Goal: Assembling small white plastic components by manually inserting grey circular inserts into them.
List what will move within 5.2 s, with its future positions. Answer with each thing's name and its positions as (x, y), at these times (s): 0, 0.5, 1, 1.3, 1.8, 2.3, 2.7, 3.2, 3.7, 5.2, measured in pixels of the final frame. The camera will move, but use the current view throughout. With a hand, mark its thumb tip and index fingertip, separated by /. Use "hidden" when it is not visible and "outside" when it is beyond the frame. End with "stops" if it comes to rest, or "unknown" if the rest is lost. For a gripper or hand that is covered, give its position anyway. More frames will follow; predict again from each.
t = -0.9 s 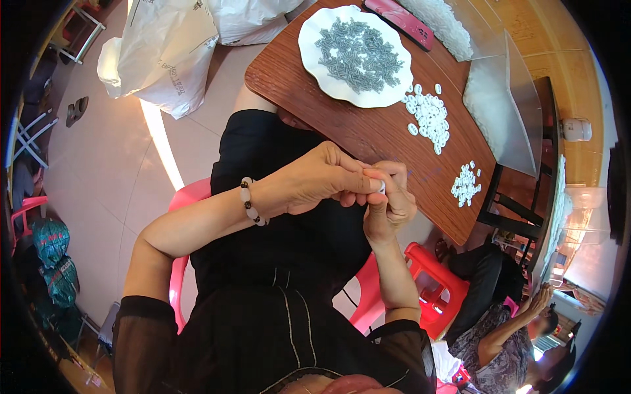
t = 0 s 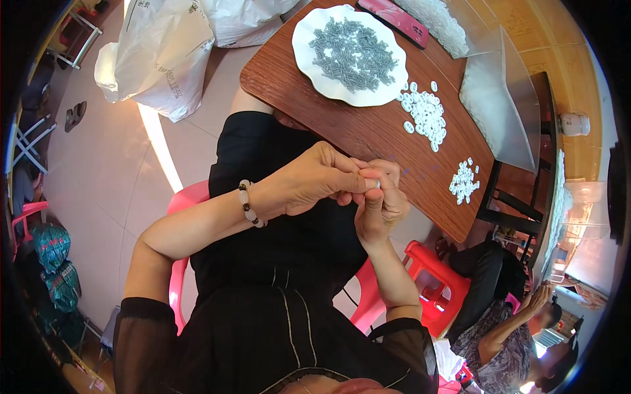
small white plastic component: (378, 184) (376, 168) (377, 168) (377, 170) (376, 165) (375, 164) (375, 162) (372, 157) (372, 162) hidden
left hand: (372, 183)/(371, 193) (374, 168)/(370, 183) (374, 166)/(369, 182) (373, 168)/(370, 182) (372, 167)/(370, 181) (370, 162)/(367, 179) (365, 157)/(366, 172) (363, 153)/(368, 163) (362, 155)/(367, 165) unknown
right hand: (371, 194)/(361, 167) (381, 181)/(366, 144) (382, 180)/(366, 142) (379, 180)/(361, 153) (381, 175)/(362, 149) (396, 172)/(363, 140) (398, 169)/(363, 139) (403, 166)/(373, 139) (370, 165)/(370, 152) (442, 144)/(443, 140)

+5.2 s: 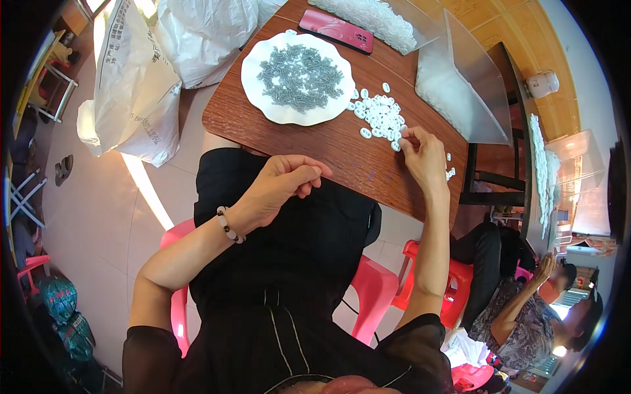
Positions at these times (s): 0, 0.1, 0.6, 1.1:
right hand: (406, 141)/(407, 137) (402, 139)/(402, 133) (385, 132)/(380, 123) (389, 126)/(392, 119)

